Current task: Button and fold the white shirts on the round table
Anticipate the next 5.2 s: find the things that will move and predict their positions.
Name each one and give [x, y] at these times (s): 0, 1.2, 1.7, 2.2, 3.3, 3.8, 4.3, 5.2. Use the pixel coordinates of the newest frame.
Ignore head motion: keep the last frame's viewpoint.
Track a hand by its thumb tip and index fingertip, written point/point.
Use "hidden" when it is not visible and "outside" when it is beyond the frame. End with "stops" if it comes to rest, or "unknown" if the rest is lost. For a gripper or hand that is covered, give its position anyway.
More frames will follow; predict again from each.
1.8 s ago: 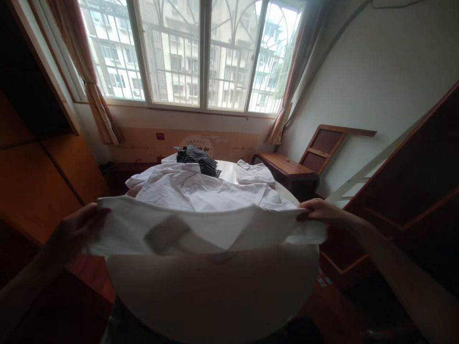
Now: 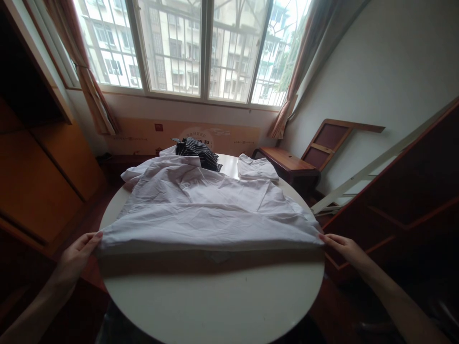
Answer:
left hand: [107, 234]/[103, 236] [120, 227]/[119, 220] [221, 226]/[220, 209] [194, 227]/[188, 210] [145, 222]/[142, 210] [182, 253]/[187, 228] [172, 218]/[172, 208] [153, 277]/[156, 276]
right hand: [318, 238]/[318, 243] [305, 220]/[312, 218] [219, 220]/[211, 209] [247, 232]/[245, 215] [283, 228]/[285, 214] [283, 228]/[285, 214] [253, 207]/[251, 199] [198, 251]/[196, 258]

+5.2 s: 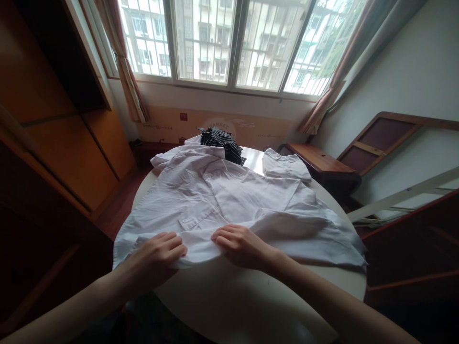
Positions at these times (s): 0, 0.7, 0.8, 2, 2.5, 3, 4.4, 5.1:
left hand: [177, 261]/[180, 260] [168, 201]/[161, 199] [165, 193]/[160, 193] [181, 197]/[183, 185] [187, 159]/[192, 154] [187, 159]/[189, 155] [148, 208]/[158, 203] unknown
right hand: [222, 244]/[219, 251] [248, 208]/[246, 196] [258, 203]/[258, 191] [298, 222]/[296, 212] [293, 182]/[289, 178] [285, 184]/[282, 183] [334, 226]/[328, 225] [326, 201]/[327, 211]

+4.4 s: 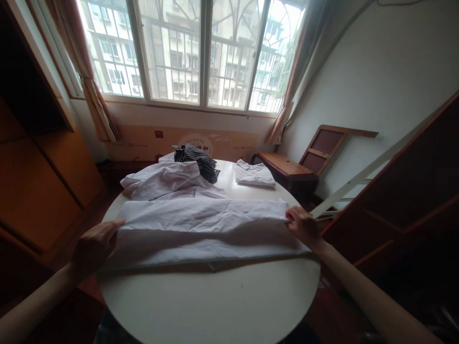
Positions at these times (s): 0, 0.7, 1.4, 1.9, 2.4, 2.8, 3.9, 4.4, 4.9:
right hand: [292, 221]/[288, 220] [286, 201]/[288, 209] [277, 197]/[278, 200] [280, 203]/[283, 210] [281, 207]/[282, 214] [279, 225]/[275, 211] [284, 228]/[271, 222] [306, 224]/[292, 221] [289, 212]/[282, 210]

